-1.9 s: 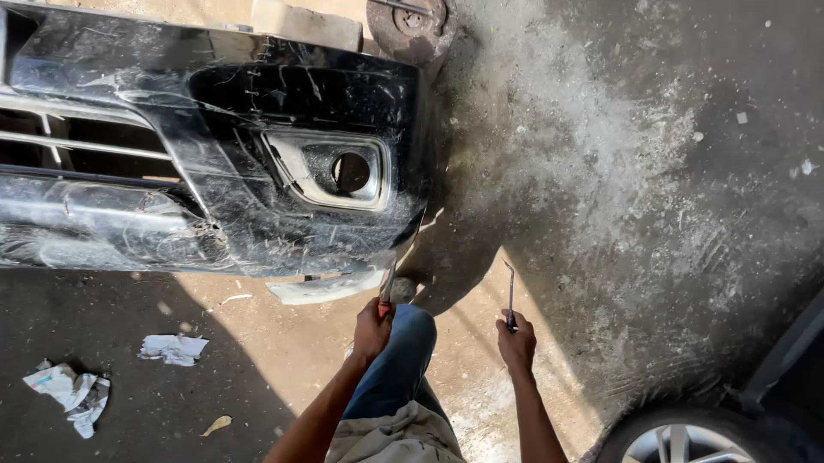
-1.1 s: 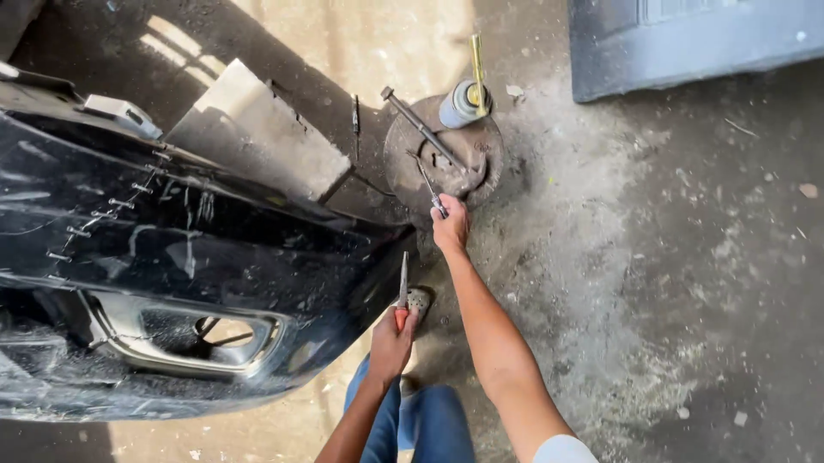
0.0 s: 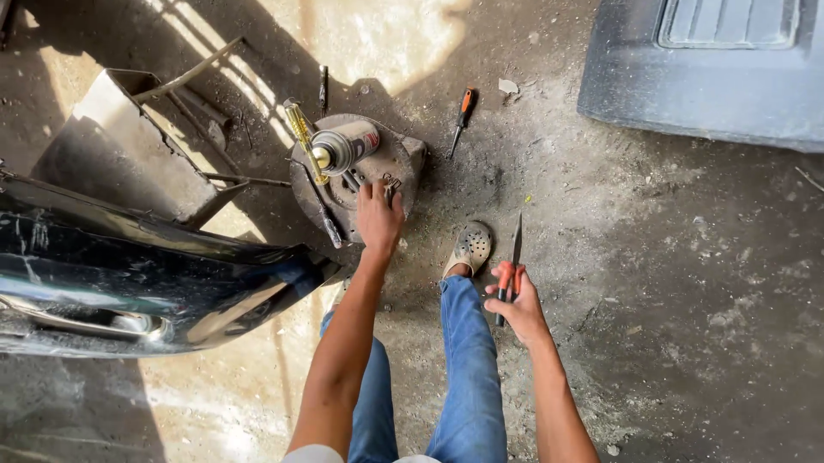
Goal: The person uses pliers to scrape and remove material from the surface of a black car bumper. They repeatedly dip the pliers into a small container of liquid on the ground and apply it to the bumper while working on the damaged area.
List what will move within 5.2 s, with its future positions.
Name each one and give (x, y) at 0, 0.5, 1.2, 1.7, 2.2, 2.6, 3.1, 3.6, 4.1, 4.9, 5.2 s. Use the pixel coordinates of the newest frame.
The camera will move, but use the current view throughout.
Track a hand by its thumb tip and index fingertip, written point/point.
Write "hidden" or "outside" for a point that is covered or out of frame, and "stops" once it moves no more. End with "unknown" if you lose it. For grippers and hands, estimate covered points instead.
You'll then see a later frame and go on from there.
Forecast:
orange-handled long-nose pliers: (511, 270) (527, 300) (517, 289) (412, 335) (375, 346) (373, 187) (334, 86) (324, 84) (320, 84) (315, 92) (317, 102)
small wire staple: hidden hidden hidden (363, 263) (312, 279) (293, 194) (268, 88) (266, 98) (261, 96) (256, 100) (254, 106)
left hand: (398, 195)/(388, 184) (400, 192)/(392, 178) (405, 201)/(402, 192) (341, 275)/(347, 226) (292, 296)/(300, 229) (337, 293)/(328, 252) (394, 345)/(392, 326) (383, 357)/(383, 345) (386, 361)/(390, 350) (377, 368)/(382, 358) (367, 364)/(373, 352)
right hand: (488, 304)/(498, 268) (507, 333)/(516, 298) (506, 312)/(503, 293) (413, 383)/(403, 338) (375, 393)/(372, 350) (398, 221)/(373, 189) (367, 111)/(354, 74) (359, 110)/(350, 71) (355, 115)/(345, 73) (347, 122)/(348, 89) (347, 132)/(346, 99)

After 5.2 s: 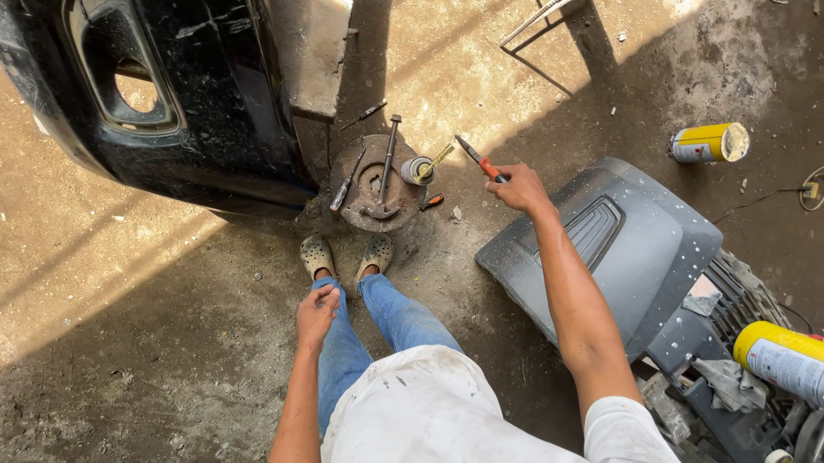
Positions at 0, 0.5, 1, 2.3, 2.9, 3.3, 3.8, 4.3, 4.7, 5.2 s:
left hand: (336, 292)/(332, 289) (393, 235)/(389, 223) (407, 250)/(404, 239) (404, 256)/(396, 247) stops
right hand: (489, 187)/(490, 174) (486, 186)/(488, 173) (483, 187)/(484, 175) (486, 187)/(488, 175) (483, 187)/(485, 175) (482, 190)/(485, 176) (482, 187)/(485, 177) (478, 186)/(478, 179) stops

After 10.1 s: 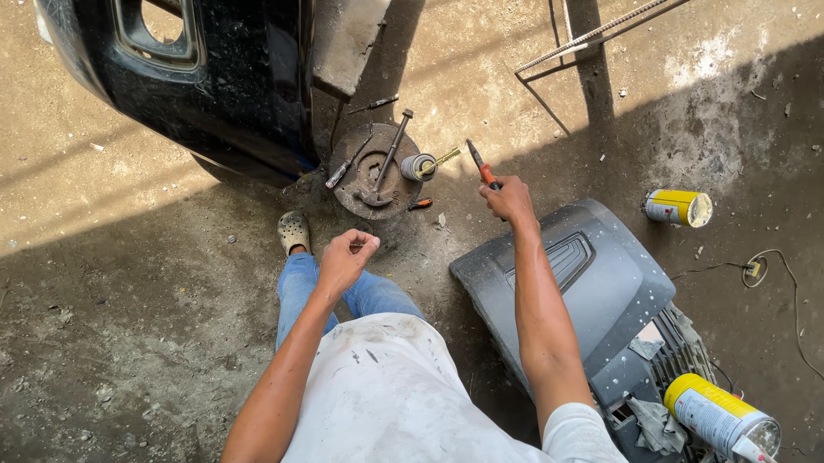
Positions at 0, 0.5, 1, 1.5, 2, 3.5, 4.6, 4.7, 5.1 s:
orange-handled long-nose pliers: (484, 170) (478, 173) (484, 174) (393, 185) (188, 79) outside outside outside outside
left hand: (376, 241)/(372, 242) (367, 241)/(362, 242) (300, 244)/(296, 249) (11, 197)/(24, 204) outside outside outside stops
right hand: (480, 188)/(486, 185) (476, 192)/(481, 191) (476, 188)/(482, 187) (375, 194)/(388, 186) (166, 89)/(187, 79) outside outside outside outside

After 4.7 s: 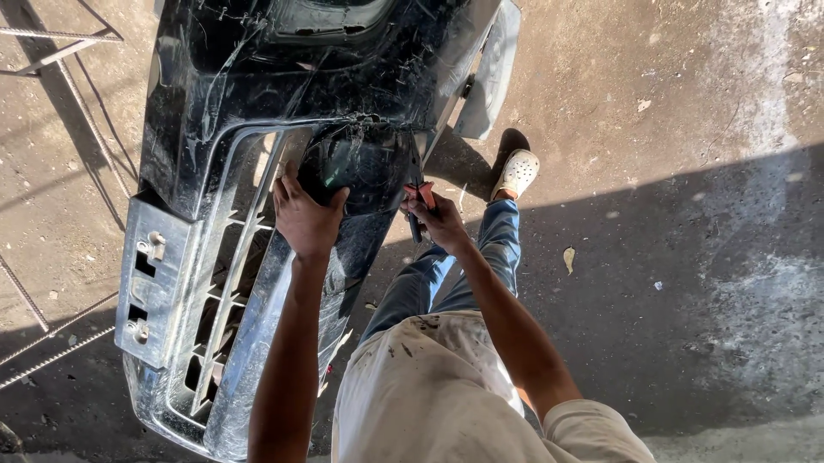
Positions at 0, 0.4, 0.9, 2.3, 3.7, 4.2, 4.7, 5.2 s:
orange-handled long-nose pliers: (418, 189) (419, 189) (416, 188) (428, 190) (588, 140) (611, 37) outside outside
left hand: (348, 191)/(287, 160) (350, 191)/(290, 162) (349, 189)/(290, 161) (349, 188)/(287, 159) (527, 239)/(512, 219) (593, 117)/(572, 104) outside outside
right hand: (412, 203)/(405, 202) (411, 203)/(407, 206) (406, 202)/(405, 204) (423, 202)/(420, 193) (589, 155)/(590, 154) (622, 55)/(617, 52) outside outside

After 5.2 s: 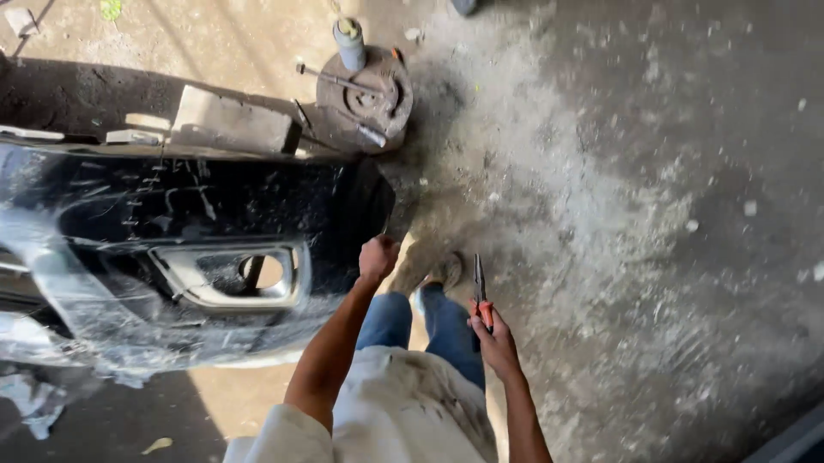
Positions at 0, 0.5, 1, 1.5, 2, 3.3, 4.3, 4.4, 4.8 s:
orange-handled long-nose pliers: (482, 306) (522, 186) (506, 103) (499, 78) (495, 25) (422, 27) outside outside outside
small wire staple: hidden hidden hidden hidden (439, 17) (369, 21) outside outside outside
left hand: (398, 241)/(396, 239) (391, 81)/(387, 83) (387, 67)/(384, 67) (399, 70)/(392, 68) (432, 19)/(433, 20) (365, 31)/(367, 22) (380, 107)/(377, 110) (387, 132)/(383, 136) (392, 167)/(393, 170)
right hand: (474, 313)/(473, 300) (517, 191)/(514, 187) (504, 105)/(502, 108) (501, 84)/(498, 86) (505, 30)/(496, 37) (427, 32)/(423, 42) outside outside outside

